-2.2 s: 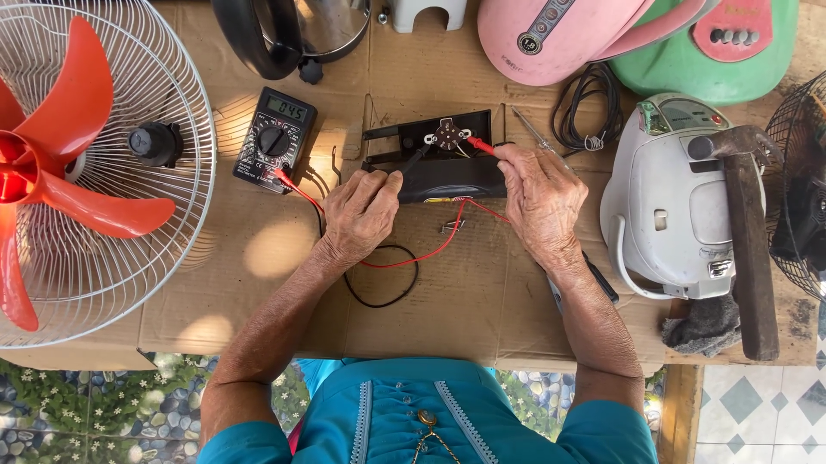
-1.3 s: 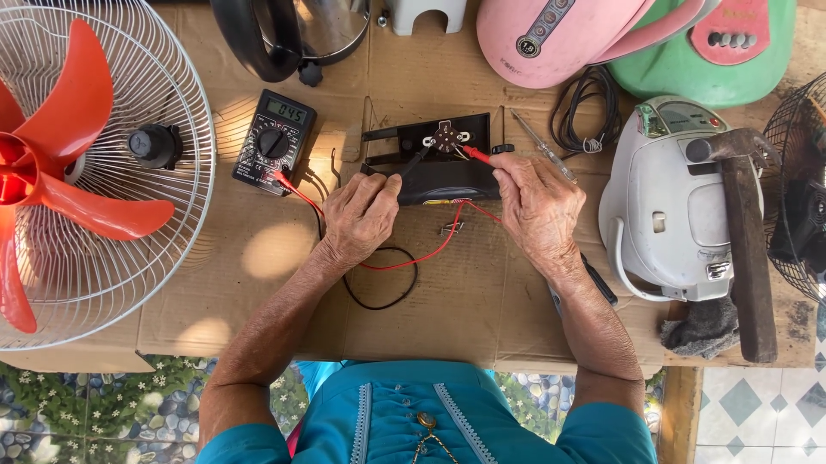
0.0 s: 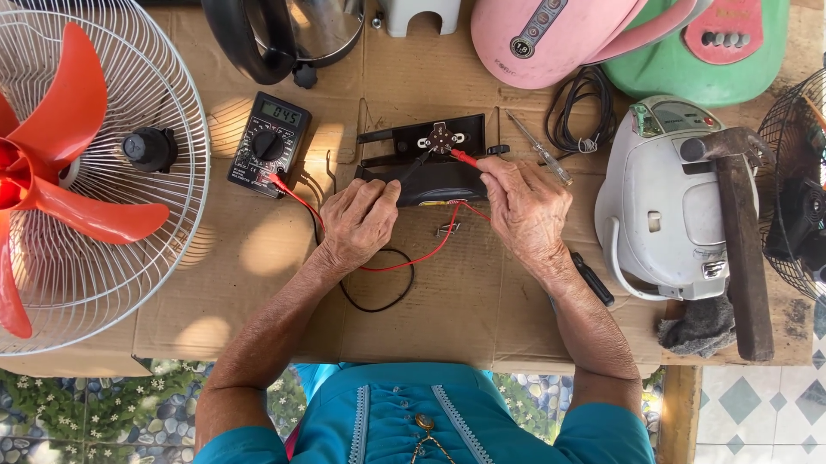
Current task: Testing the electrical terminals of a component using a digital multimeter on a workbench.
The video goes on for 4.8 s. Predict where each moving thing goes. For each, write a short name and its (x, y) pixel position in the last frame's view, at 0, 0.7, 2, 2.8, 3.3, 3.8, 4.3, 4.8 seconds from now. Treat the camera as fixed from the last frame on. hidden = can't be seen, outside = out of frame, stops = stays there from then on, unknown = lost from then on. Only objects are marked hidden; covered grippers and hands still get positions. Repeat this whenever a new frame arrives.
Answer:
red multimeter probe: (467, 159) (464, 161) (469, 158) (468, 142) (462, 144) (459, 144) (471, 156) (468, 157)

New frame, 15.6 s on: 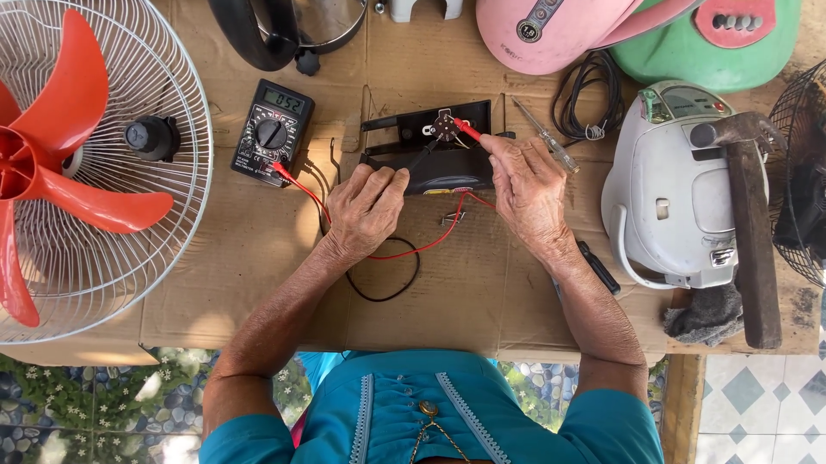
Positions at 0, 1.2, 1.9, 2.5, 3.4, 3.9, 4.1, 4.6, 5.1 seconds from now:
red multimeter probe: (471, 131) (468, 132) (473, 144) (469, 149) (481, 138) (480, 141) stops

